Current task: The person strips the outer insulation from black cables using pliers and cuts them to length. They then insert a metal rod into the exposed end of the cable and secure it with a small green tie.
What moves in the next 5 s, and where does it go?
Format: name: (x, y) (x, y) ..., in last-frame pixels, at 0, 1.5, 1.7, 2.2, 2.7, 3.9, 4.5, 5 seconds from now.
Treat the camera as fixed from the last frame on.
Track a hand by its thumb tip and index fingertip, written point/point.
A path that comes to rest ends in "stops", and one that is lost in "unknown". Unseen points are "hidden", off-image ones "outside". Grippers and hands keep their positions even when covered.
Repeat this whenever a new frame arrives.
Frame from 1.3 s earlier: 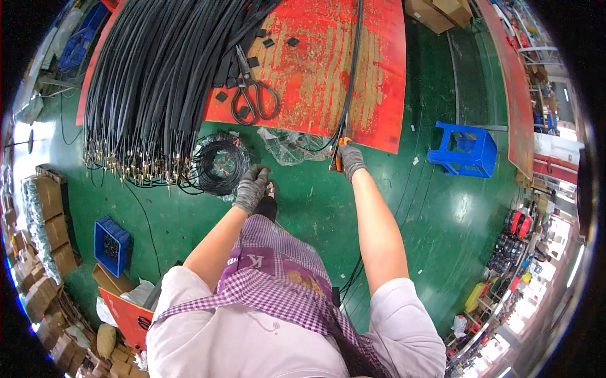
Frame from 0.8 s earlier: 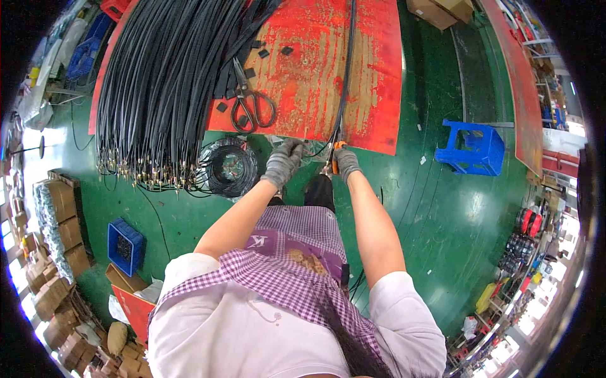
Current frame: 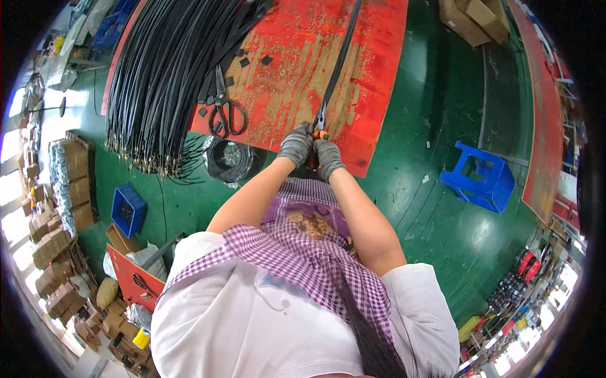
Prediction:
orange-handled pliers: (321, 132) (323, 113) (330, 112) (329, 107) (342, 94) (326, 111) (326, 114) (330, 114)
black sleeved cable: (342, 57) (335, 15) (344, 19) (333, 33) (351, 28) (339, 36) (345, 34) (357, 16)
left hand: (310, 126)/(305, 131) (315, 100)/(311, 102) (323, 106)/(316, 109) (322, 109)/(315, 110) (331, 106)/(330, 110) (318, 117)/(316, 114) (317, 115)/(314, 113) (322, 116)/(316, 118)
right hand: (313, 143)/(309, 146) (315, 121)/(312, 125) (322, 122)/(319, 124) (325, 116)/(322, 118) (333, 105)/(334, 108) (320, 118)/(317, 124) (319, 120)/(318, 128) (316, 132)/(319, 133)

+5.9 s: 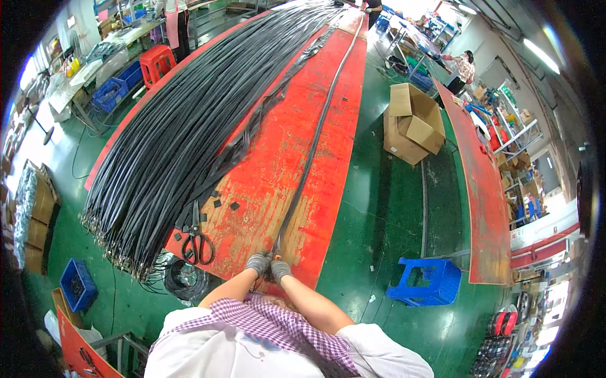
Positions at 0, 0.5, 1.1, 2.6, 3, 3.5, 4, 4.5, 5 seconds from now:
orange-handled pliers: (277, 255) (282, 254) (285, 255) (295, 256) (288, 256) (285, 255) (292, 257) (286, 265) (270, 218)
black sleeved cable: (316, 139) (323, 142) (306, 188) (321, 159) (324, 141) (314, 144) (323, 145) (319, 150) (301, 166)
left hand: (276, 254)/(272, 254) (277, 254)/(273, 254) (277, 260)/(277, 259) (222, 292)/(217, 291) (218, 289)/(213, 288) (271, 267)/(272, 263) (266, 266)/(268, 264) (269, 267)/(272, 266) (265, 278)/(267, 276)
right hand: (274, 263)/(276, 266) (276, 263)/(277, 266) (277, 267)/(281, 269) (290, 257)/(290, 259) (283, 255)/(284, 259) (281, 256)/(279, 261) (282, 257)/(280, 263) (282, 271)/(282, 269) (262, 227)/(277, 225)

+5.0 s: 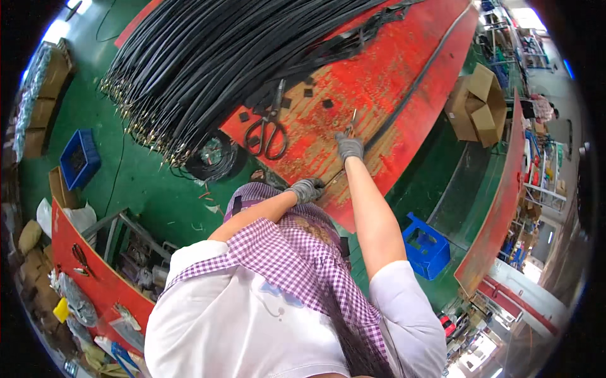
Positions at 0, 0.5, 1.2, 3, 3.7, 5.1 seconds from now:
large black scissors: (271, 125) (271, 120) (322, 204) (318, 207) (313, 247) (305, 148)
black sleeved cable: (407, 96) (390, 117) (371, 139) (386, 133) (376, 147) (403, 123)
left hand: (323, 191)/(322, 188) (307, 214)/(309, 210) (297, 207)/(296, 201) (292, 235)/(294, 232) (286, 228)/(287, 227) (352, 180)/(349, 172)
right hand: (338, 135)/(352, 138) (258, 142)/(279, 124) (311, 203)/(315, 198) (318, 197)/(310, 204) (315, 243)/(312, 244) (316, 249)/(312, 243)

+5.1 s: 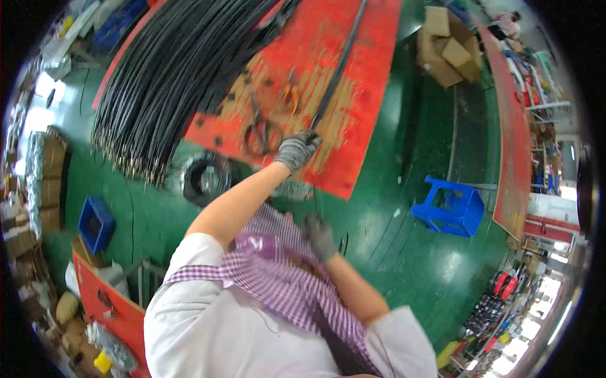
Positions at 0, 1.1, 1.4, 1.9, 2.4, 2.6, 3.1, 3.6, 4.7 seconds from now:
black sleeved cable: (341, 66) outside (222, 11) (171, 18) (190, 90) (181, 106) hidden hidden hidden
left hand: (317, 140)/(313, 135) outside (178, 84)/(176, 93) (131, 85)/(134, 93) (160, 161)/(165, 160) (153, 183)/(158, 167) (162, 169)/(160, 165) (204, 133)/(216, 132) (250, 120)/(248, 116)
right hand: (304, 222)/(302, 220) (265, 184)/(268, 179) (264, 194)/(268, 180) (273, 189)/(273, 192) (267, 193)/(265, 186) (268, 194)/(265, 189) (266, 206)/(266, 197) (223, 174)/(222, 157) (300, 22)/(311, 23)

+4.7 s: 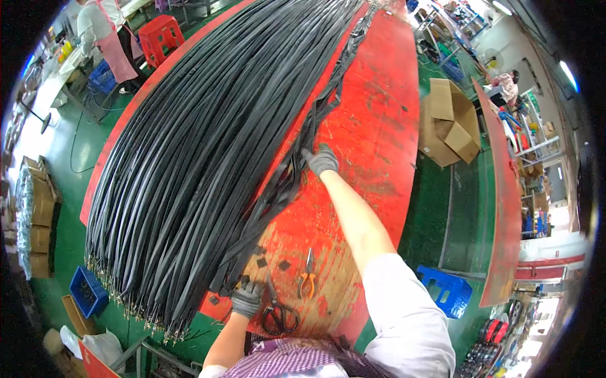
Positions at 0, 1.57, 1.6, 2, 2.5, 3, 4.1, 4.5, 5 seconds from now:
flat black sleeve: hidden hidden hidden (330, 99) (328, 108) (351, 73) (395, 118) (386, 153) (367, 173)
left hand: (260, 291)/(258, 287) (260, 295)/(260, 291) (260, 295)/(260, 291) (261, 296)/(261, 292) (261, 300)/(260, 299) (265, 295)/(263, 291) (271, 299)/(269, 295) (269, 323)/(267, 319) (269, 330)/(270, 327)
right hand: (310, 153)/(321, 151) (299, 112)/(302, 109) (301, 112)/(304, 110) (326, 92)/(328, 91) (321, 95)/(330, 98) (342, 85)/(341, 77) (378, 226)/(375, 232) (344, 272)/(342, 278) (332, 287)/(328, 293)

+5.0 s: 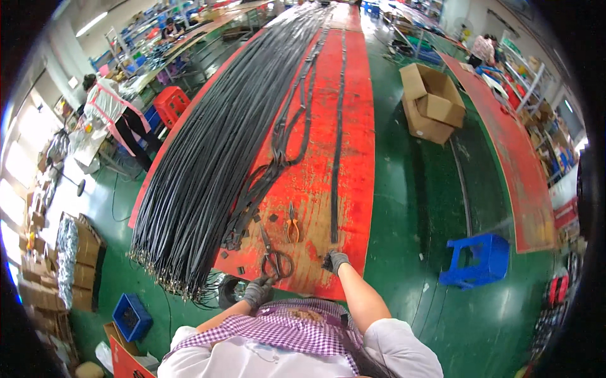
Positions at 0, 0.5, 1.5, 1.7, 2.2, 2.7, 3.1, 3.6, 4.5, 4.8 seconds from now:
thin black cable with metal tip: hidden outside outside outside (366, 367) (359, 365) (377, 365) (372, 368) outside outside
long thin metal rod: hidden hidden hidden hidden (395, 371) (395, 371) (407, 327) (415, 303) (459, 356) (437, 377)
left hand: (271, 282)/(273, 281) (274, 322)/(276, 319) (355, 353)/(351, 348) (375, 341)/(371, 336) (381, 342)/(380, 339) (392, 339)/(390, 337) (401, 344)/(400, 345) (390, 343)/(389, 343) (359, 374)/(358, 369) outside
right hand: (330, 247)/(328, 254) (325, 375)/outside outside outside (375, 351)/(375, 351) (377, 355)/(376, 351) (406, 335)/(406, 336) (413, 322)/(410, 323) (456, 369)/(450, 369) outside

